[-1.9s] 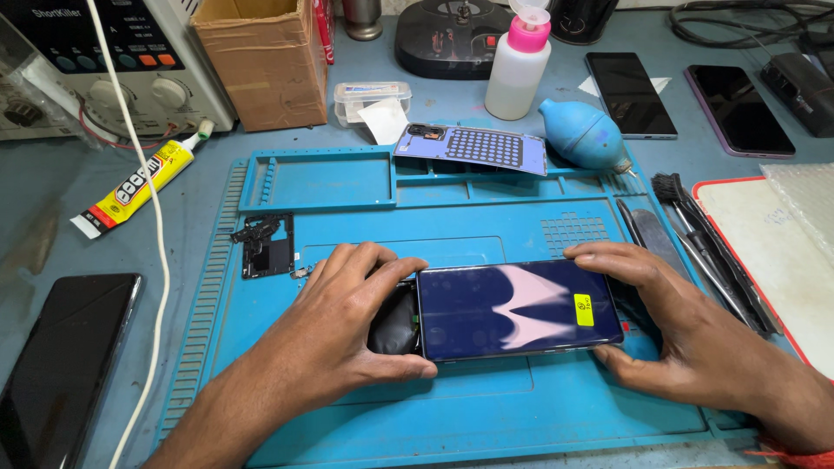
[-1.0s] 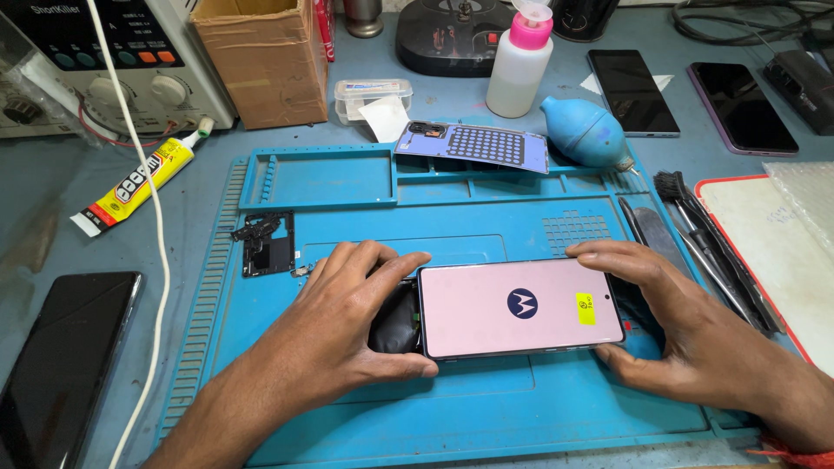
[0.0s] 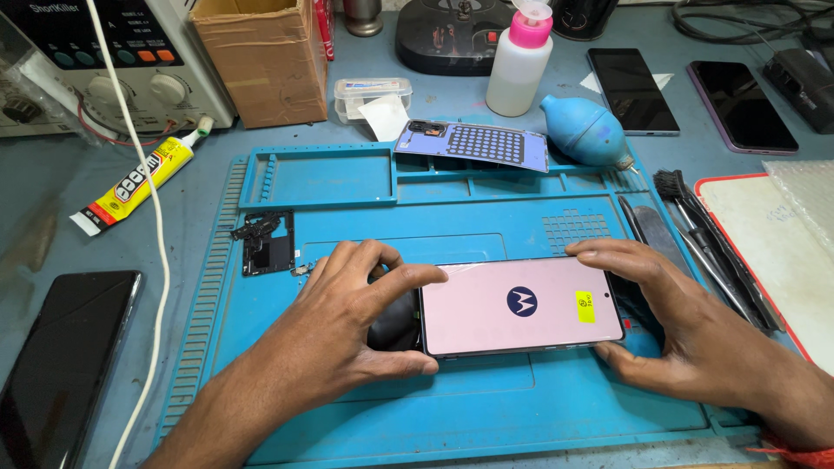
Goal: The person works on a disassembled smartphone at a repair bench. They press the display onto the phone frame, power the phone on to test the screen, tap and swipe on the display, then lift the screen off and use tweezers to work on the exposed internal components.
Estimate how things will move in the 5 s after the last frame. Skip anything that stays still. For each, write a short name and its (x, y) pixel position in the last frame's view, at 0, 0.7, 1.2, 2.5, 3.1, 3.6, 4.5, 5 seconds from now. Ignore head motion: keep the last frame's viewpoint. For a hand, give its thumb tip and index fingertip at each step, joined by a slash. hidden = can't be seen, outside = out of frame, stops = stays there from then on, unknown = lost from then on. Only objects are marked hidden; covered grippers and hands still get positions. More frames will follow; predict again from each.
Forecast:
left hand: (429, 381)/(443, 279) (429, 385)/(432, 238) (433, 384)/(425, 251) (433, 385)/(420, 266) stops
right hand: (606, 353)/(583, 252) (603, 351)/(582, 253) (603, 355)/(583, 257) (659, 344)/(615, 320) (625, 329)/(618, 319) (631, 336)/(606, 288) (614, 310)/(575, 282) (594, 393)/(555, 314)

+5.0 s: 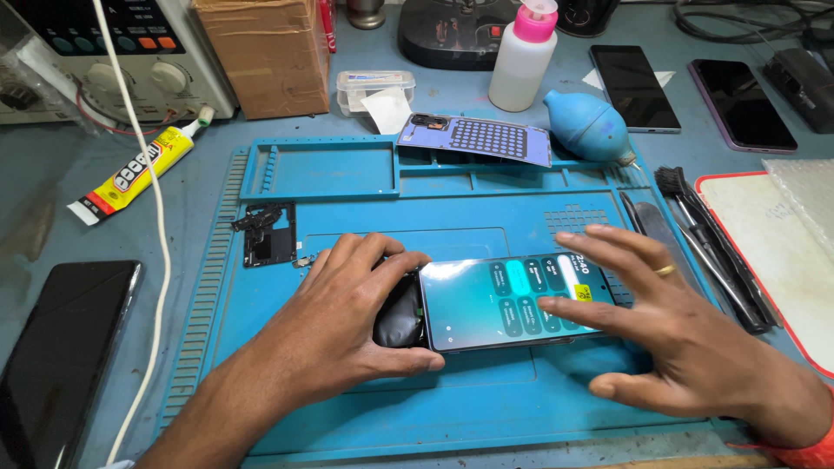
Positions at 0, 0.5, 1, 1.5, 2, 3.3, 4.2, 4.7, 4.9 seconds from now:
left hand: (435, 376)/(420, 260) (431, 375)/(424, 259) (431, 370)/(423, 258) (430, 378)/(421, 240) (491, 417)/(514, 300) (429, 378)/(450, 277) (487, 405)/(506, 296) (470, 392)/(485, 296) (474, 383)/(483, 294)
right hand: (593, 387)/(555, 309) (625, 339)/(595, 280) (594, 348)/(595, 264) (581, 353)/(581, 240) (580, 354)/(576, 248) (578, 354)/(566, 249) (582, 349)/(582, 242) (579, 355)/(581, 242) (578, 360)/(579, 241)

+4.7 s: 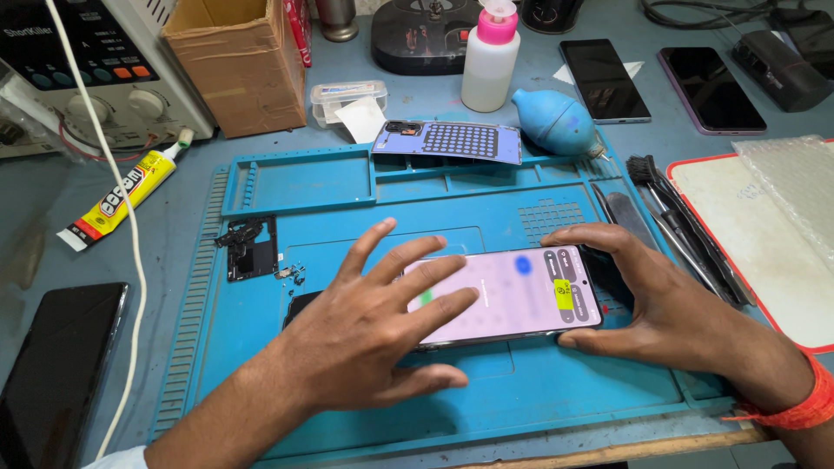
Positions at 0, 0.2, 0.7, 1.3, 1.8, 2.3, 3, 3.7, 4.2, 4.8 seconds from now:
left hand: (459, 389)/(468, 293) (463, 380)/(467, 292) (466, 373)/(458, 283) (477, 383)/(462, 308) (503, 357)/(505, 272) (418, 357)/(402, 295) (451, 378)/(459, 275) (460, 415)/(479, 315) (441, 402)/(455, 298) (445, 397)/(461, 293)
right hand: (567, 345)/(561, 234) (566, 351)/(559, 233) (592, 341)/(578, 223) (595, 336)/(582, 220) (588, 335)/(577, 225) (582, 340)/(571, 227) (584, 364)/(571, 212) stops

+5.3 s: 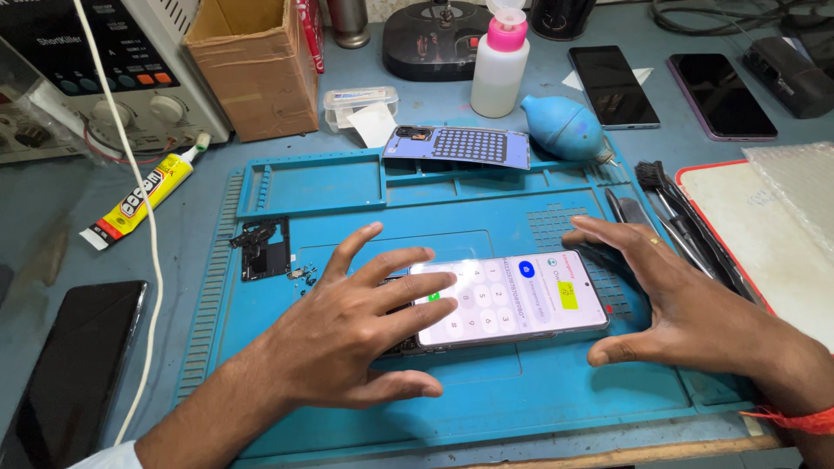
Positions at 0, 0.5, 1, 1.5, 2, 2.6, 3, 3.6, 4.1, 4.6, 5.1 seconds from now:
left hand: (437, 399)/(446, 308) (481, 395)/(492, 295) (485, 408)/(501, 312) (465, 405)/(475, 308) (452, 414)/(464, 317) (453, 417)/(466, 319) (451, 412)/(464, 317) (477, 396)/(488, 294) (499, 401)/(508, 297) (497, 391)/(503, 295) (460, 357)/(465, 260)
right hand: (591, 363)/(579, 216) (589, 359)/(581, 215) (590, 360)/(580, 215) (589, 360)/(579, 215) (588, 358)/(580, 216) (590, 358)/(581, 218) (590, 359)/(583, 217) (591, 359)/(581, 214) (599, 351)/(591, 213) stops

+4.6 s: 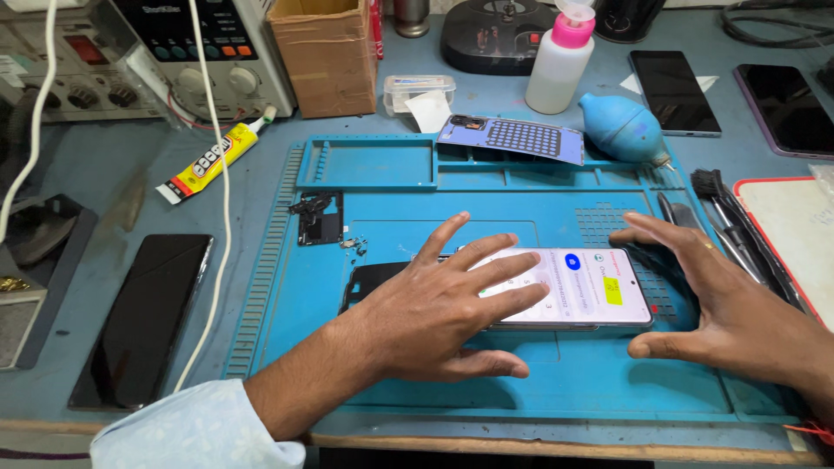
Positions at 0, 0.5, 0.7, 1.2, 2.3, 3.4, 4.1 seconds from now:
smartphone display assembly with yellow sticker: (553, 287) (553, 287) (553, 287) (553, 287) (542, 286) (526, 264) (526, 259)
left hand: (524, 381)/(537, 289) (491, 344)/(505, 249) (455, 346)/(469, 228) (457, 343)/(473, 228) (477, 340)/(490, 225) (467, 291)/(473, 259) (465, 266)/(454, 247)
right hand: (631, 352)/(633, 216) (631, 352)/(632, 215) (626, 354)/(631, 217) (628, 355)/(634, 219) (571, 352)/(520, 244) (545, 317)/(517, 182) (543, 309)/(523, 179)

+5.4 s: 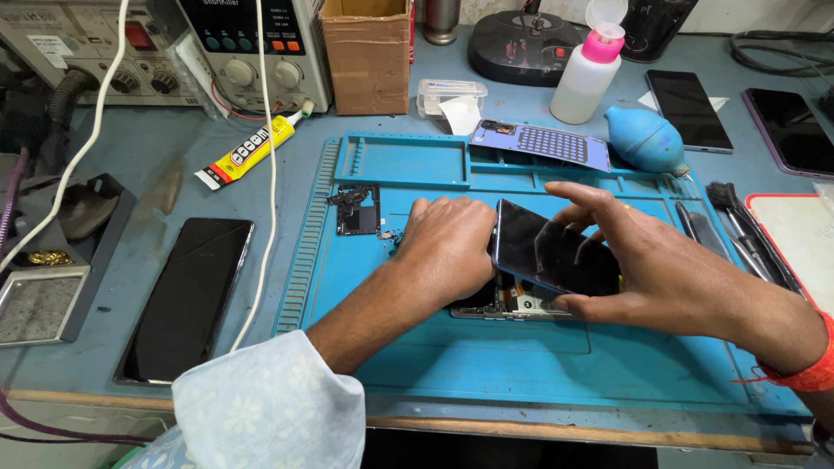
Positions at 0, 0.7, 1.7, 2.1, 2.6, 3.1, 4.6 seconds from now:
smartphone display assembly with yellow sticker: (560, 254) (558, 257) (563, 255) (564, 254) (562, 255) (573, 247) (536, 223)
left hand: (491, 249)/(477, 246) (492, 307)/(482, 295) (496, 295)/(486, 291) (494, 292)/(487, 288) (483, 292)/(477, 281) (498, 262)/(491, 196) (544, 208)/(527, 169)
right hand: (567, 309)/(546, 181) (561, 312)/(542, 181) (569, 311)/(546, 182) (570, 309)/(548, 182) (570, 311)/(546, 182) (580, 305)/(571, 177) (565, 237)/(538, 221)

